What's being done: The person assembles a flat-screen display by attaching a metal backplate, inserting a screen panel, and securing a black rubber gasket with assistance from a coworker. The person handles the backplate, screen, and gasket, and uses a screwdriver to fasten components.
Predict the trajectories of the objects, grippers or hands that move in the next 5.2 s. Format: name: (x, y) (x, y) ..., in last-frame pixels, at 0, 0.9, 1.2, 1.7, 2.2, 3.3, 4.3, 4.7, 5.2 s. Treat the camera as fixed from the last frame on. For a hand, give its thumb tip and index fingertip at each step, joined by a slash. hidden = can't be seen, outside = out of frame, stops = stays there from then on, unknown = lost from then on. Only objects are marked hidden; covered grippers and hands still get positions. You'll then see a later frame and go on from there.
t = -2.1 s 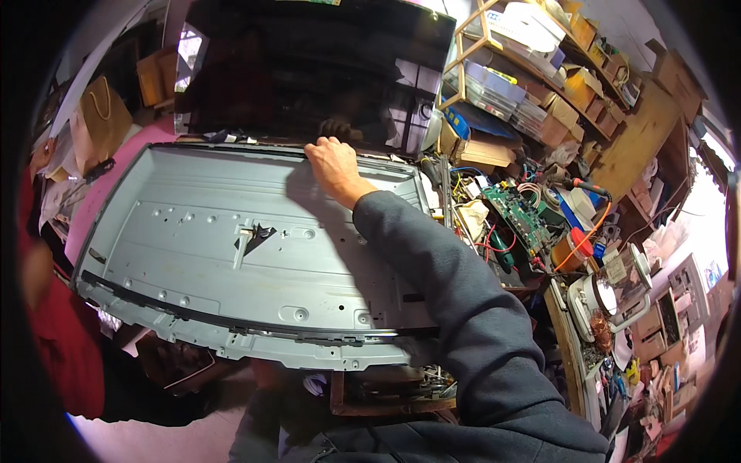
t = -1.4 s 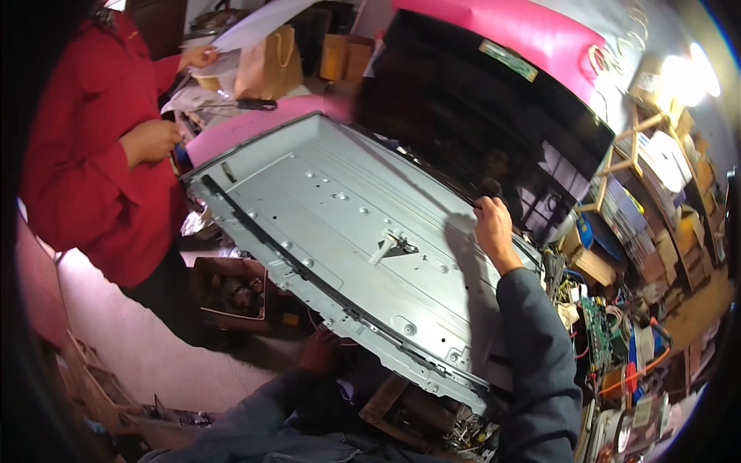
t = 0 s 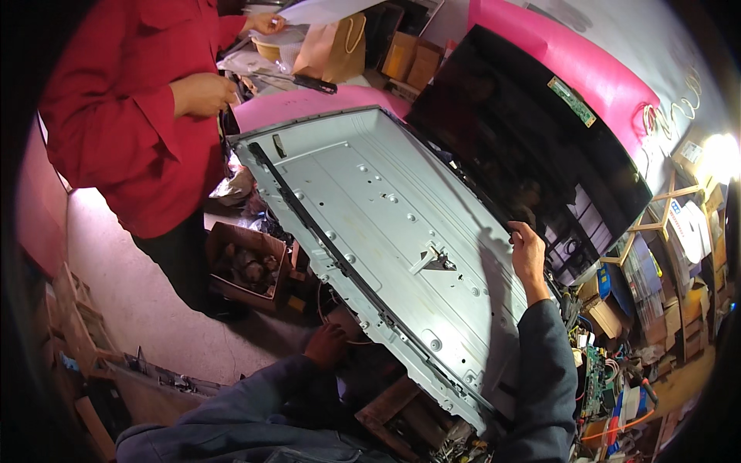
left hand: (346, 348)/(345, 339) (348, 347)/(348, 338) (346, 347)/(347, 339) (357, 354)/(361, 332) (340, 342)/(340, 329) (342, 347)/(342, 340) (348, 348)/(349, 340) (339, 343)/(342, 329) (336, 343)/(338, 330)
right hand: (514, 236)/(511, 225) (515, 235)/(515, 225) (507, 237)/(508, 226) (503, 234)/(507, 226) (495, 231)/(501, 226) (509, 228)/(512, 224) (514, 235)/(516, 228) (502, 228)/(505, 224) (505, 229)/(508, 223)

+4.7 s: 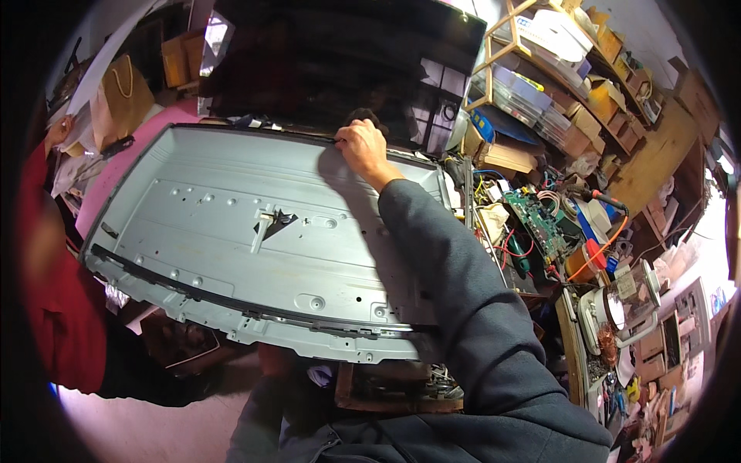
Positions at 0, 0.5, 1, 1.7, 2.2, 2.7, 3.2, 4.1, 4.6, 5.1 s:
long black plastic frame strip: (237, 304) (237, 304) (237, 304) (237, 304) (237, 304) (237, 304) (237, 304) (252, 296) (254, 267) (249, 252)
short black plastic frame strip: (468, 203) (468, 203) (468, 203) (468, 203) (468, 203) (468, 203) (468, 203) (468, 203) (463, 229) (467, 235)
left hand: (290, 342)/(282, 329) (288, 343)/(281, 331) (292, 342)/(284, 332) (294, 341)/(292, 336) (295, 341)/(291, 335) (294, 343)/(290, 332) (332, 409)/(341, 399) (335, 338)/(338, 323) (323, 297)/(335, 279) (297, 271)/(303, 256)
right hand: (339, 145)/(340, 139) (343, 143)/(343, 136) (405, 153)/(410, 156) (409, 151)/(411, 153) (403, 144)/(421, 154) (473, 196)/(482, 196) (459, 227)/(471, 223) (455, 346)/(448, 331) (457, 251)/(468, 230) (472, 244)/(476, 220)

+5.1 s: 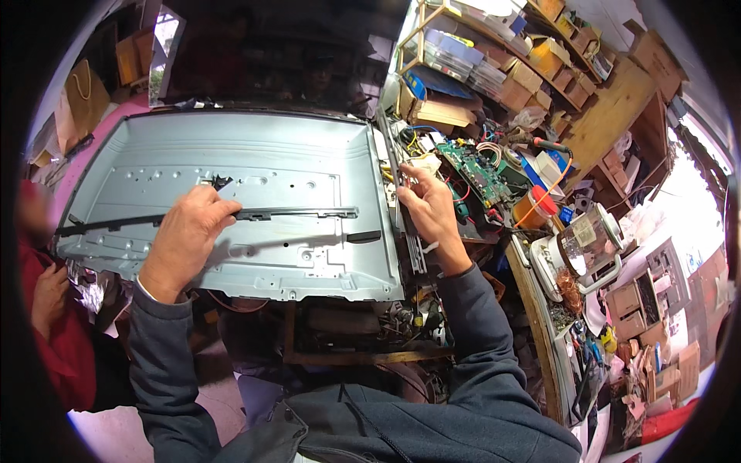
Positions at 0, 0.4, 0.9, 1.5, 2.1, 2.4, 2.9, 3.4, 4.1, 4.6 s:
long black plastic frame strip: (191, 218) (189, 232) (191, 236) (200, 221) stops
short black plastic frame strip: (399, 185) (389, 197) (383, 199) (379, 202) (379, 200) (381, 203) (385, 205) (385, 205) (385, 202) (383, 199)
left hand: (227, 222)/(232, 208) (229, 239)/(231, 225) (226, 242)/(229, 228) (348, 317)/(362, 279) (384, 307)/(388, 266) (390, 301)/(387, 270) (387, 307)/(395, 276) (380, 303)/(395, 275) (387, 304)/(403, 282) (392, 298)/(401, 280)
right hand: (400, 190)/(404, 167) (391, 207)/(392, 183) (388, 206)/(389, 184) (379, 205)/(380, 184) (377, 209)/(378, 192) (378, 205)/(378, 190) (385, 206)/(382, 191) stops

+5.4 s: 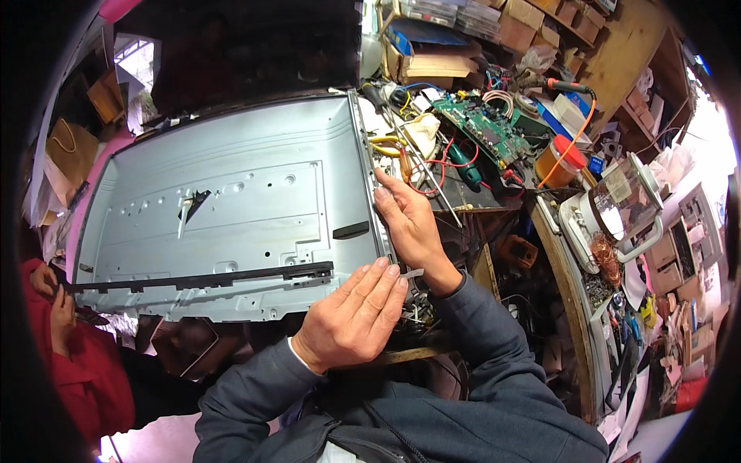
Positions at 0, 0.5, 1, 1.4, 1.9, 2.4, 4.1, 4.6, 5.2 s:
long black plastic frame strip: (191, 280) (191, 280) (191, 280) (191, 280) (191, 280) (191, 280) (191, 280) (147, 270) (162, 280)
short black plastic frame strip: (370, 183) (370, 181) (371, 179) (378, 170) (376, 171) (369, 173) (321, 175) stops
left hand: (388, 304)/(398, 282) (392, 305)/(401, 285) (395, 307)/(400, 282) (397, 303)/(401, 283) (398, 302)/(399, 282) (397, 299)/(403, 277) (358, 354)/(360, 333) (122, 339)/(110, 328) (92, 306)/(92, 296)
right hand: (376, 194)/(375, 175) (380, 194)/(374, 169) (367, 101)/(383, 119) (363, 76)/(365, 92) (359, 82)/(357, 87) (358, 109)/(360, 116) (279, 280)/(234, 250) (310, 275)/(262, 262) (323, 284)/(287, 278)

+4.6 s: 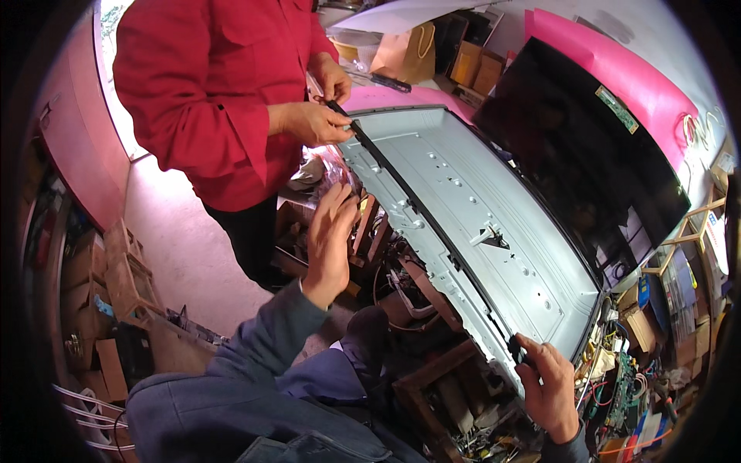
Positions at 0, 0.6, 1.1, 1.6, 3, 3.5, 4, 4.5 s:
long black plastic frame strip: (426, 218) (401, 224) (403, 219) (406, 221) (397, 221) (408, 223) (410, 283) (462, 313)
left hand: (349, 207)/(343, 184) (334, 146)/(340, 142) (348, 147)/(346, 137) (350, 149)/(344, 140) (343, 143)/(343, 149) (341, 135)/(343, 137) (313, 121)/(315, 122) (505, 405)/(538, 411)
right hand: (521, 370)/(521, 337) (514, 380)/(511, 357) (517, 373)/(511, 353) (524, 369)/(518, 350) (515, 372)/(510, 352) (511, 382)/(508, 360) (535, 389)/(534, 375) (537, 430)/(548, 411)

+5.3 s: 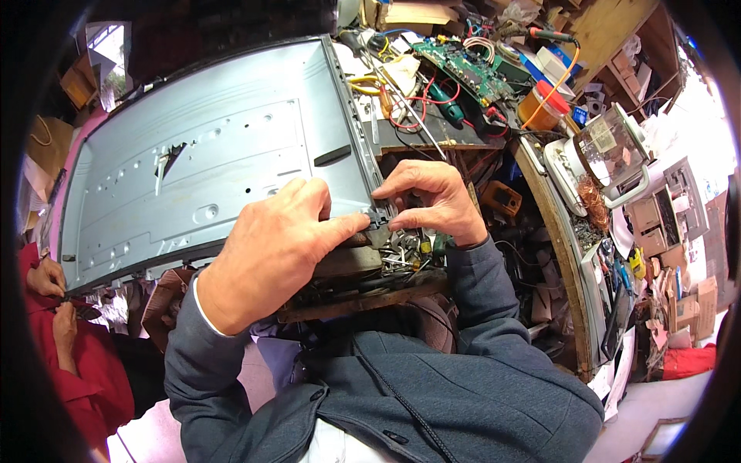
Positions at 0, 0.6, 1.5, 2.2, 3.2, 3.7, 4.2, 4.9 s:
long black plastic frame strip: (197, 251) (197, 249) (201, 255) (199, 259) (161, 271) (149, 275) (141, 280) (131, 279)
left hand: (323, 240)/(359, 221) (321, 239)/(354, 220) (327, 241)/(359, 220) (232, 268)/(234, 236) (221, 266)/(213, 243) (219, 265)/(212, 244) (150, 280)/(142, 265) (99, 279)/(114, 277)
right hand: (388, 230)/(380, 196) (387, 231)/(380, 197) (389, 233)/(380, 198) (379, 239)/(374, 192) (293, 247)/(262, 228) (268, 240)/(255, 238) (273, 239)/(256, 234) (279, 239)/(253, 234)

